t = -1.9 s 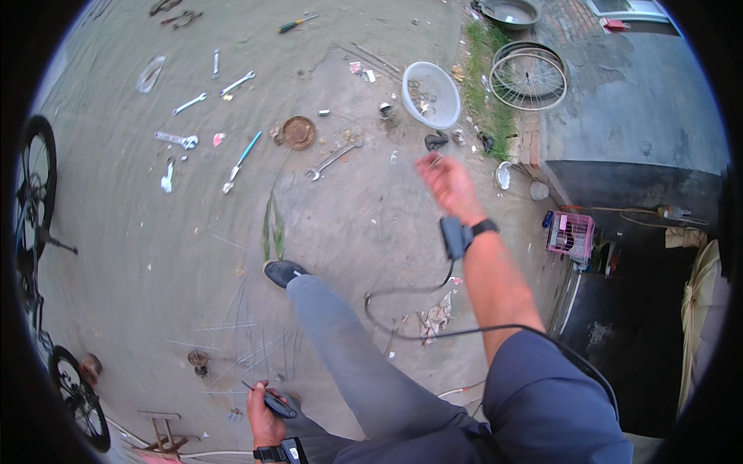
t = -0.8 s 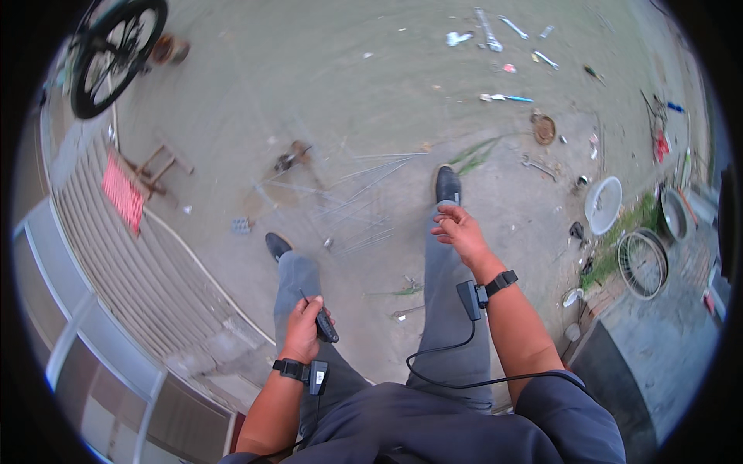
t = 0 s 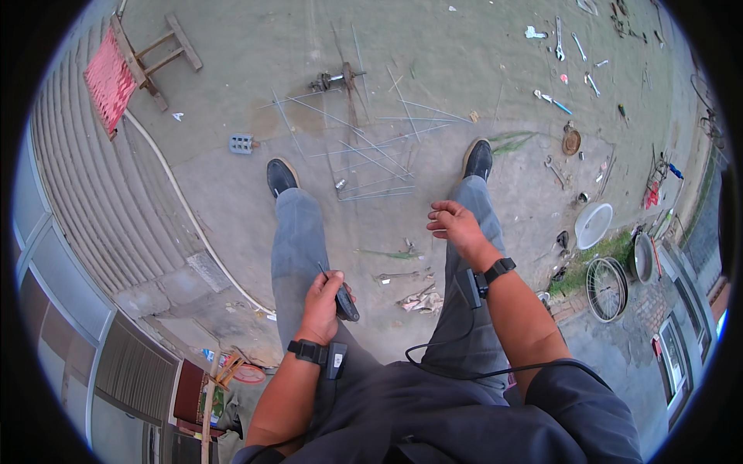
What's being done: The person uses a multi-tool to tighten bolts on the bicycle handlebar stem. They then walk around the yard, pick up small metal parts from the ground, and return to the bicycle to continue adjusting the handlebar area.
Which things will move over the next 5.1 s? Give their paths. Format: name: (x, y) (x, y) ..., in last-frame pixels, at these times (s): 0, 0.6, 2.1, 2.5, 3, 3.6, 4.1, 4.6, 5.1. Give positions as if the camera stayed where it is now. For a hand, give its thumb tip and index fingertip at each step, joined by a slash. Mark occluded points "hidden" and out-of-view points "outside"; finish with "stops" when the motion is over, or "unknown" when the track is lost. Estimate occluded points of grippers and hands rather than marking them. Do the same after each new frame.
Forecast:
black folding multi-tool: (345, 302) (344, 302) (35, 149) hidden hidden hidden hidden hidden hidden
right hand: (437, 213)/(432, 206) (469, 212)/(463, 202) unknown

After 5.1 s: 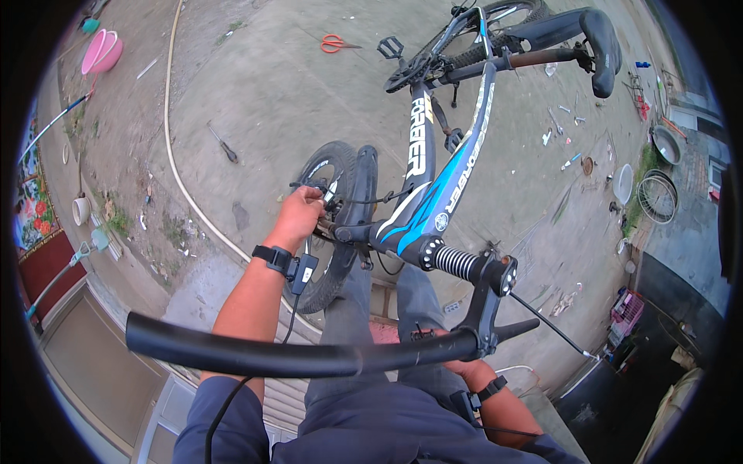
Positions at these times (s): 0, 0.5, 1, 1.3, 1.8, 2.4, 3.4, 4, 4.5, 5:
black folding multi-tool: (425, 336) (429, 339) (428, 336) (408, 333) (353, 323) (357, 296) (370, 299) (431, 368) (541, 341) (543, 340)
black, blue and white bicycle: (443, 191) (443, 191) (443, 191) (443, 191) (443, 191) (443, 191) (443, 191) (443, 191) (469, 175) (473, 159)
black brake lever and gear shifter unit: (311, 187) (311, 186) (278, 186) (231, 208) (216, 311) (272, 331) (207, 315) (188, 301) (182, 297) (179, 294)
left hand: (321, 202)/(320, 194) (330, 205)/(334, 194) (303, 203)/(303, 198) (278, 218)/(275, 213) (297, 278)/(291, 264) (316, 362)/(305, 355) (209, 344)/(206, 324) (195, 347)/(183, 317) (190, 355)/(182, 330) (188, 355)/(182, 330)
right hand: (419, 351)/(416, 333) (423, 346)/(419, 331) (424, 345)/(419, 332) (416, 349)/(411, 329) (347, 338)/(329, 303) (363, 277)/(339, 272) (363, 288)/(348, 279) (426, 389)/(409, 363) (535, 358)/(524, 330) (538, 350)/(530, 334)

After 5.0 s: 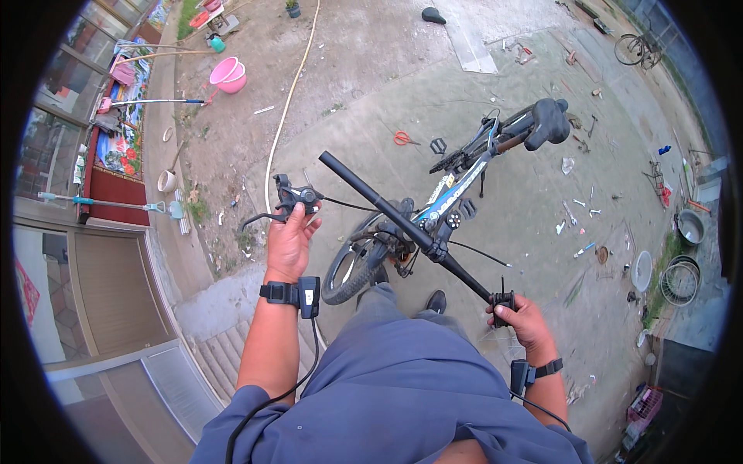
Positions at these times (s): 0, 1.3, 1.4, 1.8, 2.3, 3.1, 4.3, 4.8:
black folding multi-tool: (503, 305) (494, 307) (493, 306) (490, 305) (485, 300) (467, 296) (449, 263) (431, 245)
black brake lever and gear shifter unit: (296, 200) (311, 186) (310, 186) (310, 188) (315, 190) (348, 206) (320, 199) (313, 184)
left hand: (300, 204)/(303, 196) (304, 185)/(315, 186) (304, 186)/(314, 186) (309, 190)/(311, 187) (324, 199)/(313, 191) (352, 227)/(334, 210) (332, 211)/(320, 198) (313, 186)/(317, 186)
right hand: (497, 307)/(494, 304) (488, 306)/(486, 304) (487, 305)/(485, 303) (484, 303)/(482, 300) (478, 299)/(476, 298) (459, 297)/(459, 291) (438, 270)/(440, 259) (424, 254)/(422, 240)

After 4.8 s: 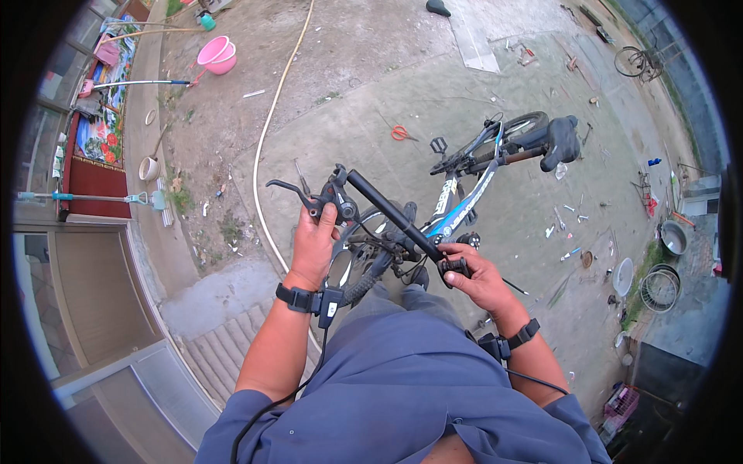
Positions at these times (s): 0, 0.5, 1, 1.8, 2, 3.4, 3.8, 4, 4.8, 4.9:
black folding multi-tool: (453, 268) (444, 265) (436, 263) stops
right hand: (446, 277)/(443, 262) (435, 273)/(434, 260) (426, 272)/(430, 258) stops

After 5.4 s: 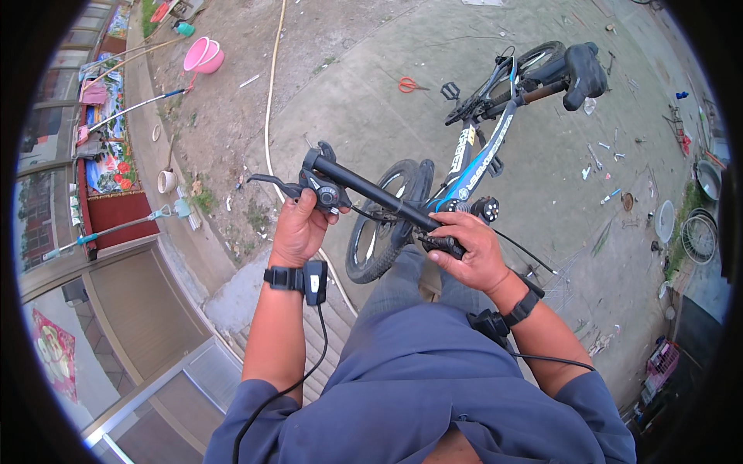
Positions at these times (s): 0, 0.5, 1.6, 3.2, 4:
black folding multi-tool: (443, 245) (444, 248) (476, 256) stops
black, blue and white bicycle: (475, 171) (472, 170) (447, 161) (452, 165) (456, 163)
left hand: (305, 185)/(326, 181) (313, 188)/(325, 192) (361, 228)/(334, 190) (356, 215)/(362, 196) (348, 216)/(364, 186)
right hand: (432, 256)/(435, 237) (434, 257)/(437, 237) (466, 271)/(465, 250) stops

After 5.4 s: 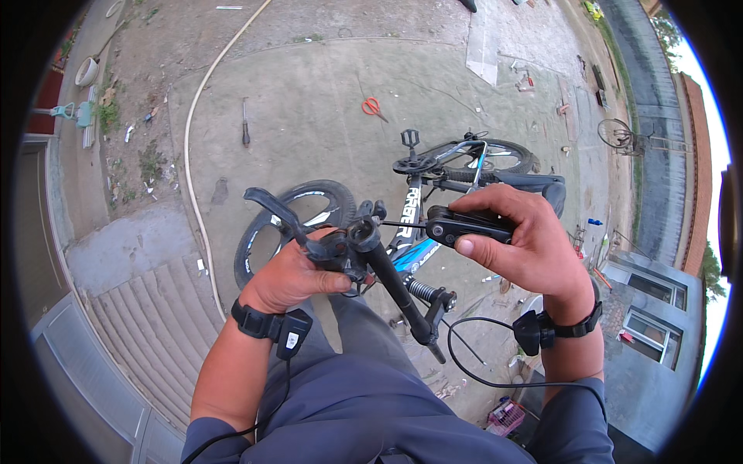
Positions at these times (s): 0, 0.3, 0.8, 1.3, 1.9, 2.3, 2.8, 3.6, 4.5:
black folding multi-tool: (468, 227) (468, 226) (468, 200) (451, 248) (439, 331) (464, 358) (450, 351) (437, 337) (423, 348)
left hand: (351, 287)/(367, 247) (350, 288)/(365, 246) (350, 288)/(366, 247) (335, 274)/(340, 208) (388, 388)/(388, 338) (419, 422)/(430, 386) (419, 405)/(431, 393) (408, 385)/(414, 375) (357, 354)/(366, 339)
right hand: (459, 246)/(461, 209) (457, 244)/(460, 206) (462, 223)/(476, 149) (488, 222)/(461, 218) (472, 308)/(441, 292) (477, 357)/(464, 296) (461, 358)/(454, 296) (427, 350)/(443, 292) (480, 356)/(439, 309)

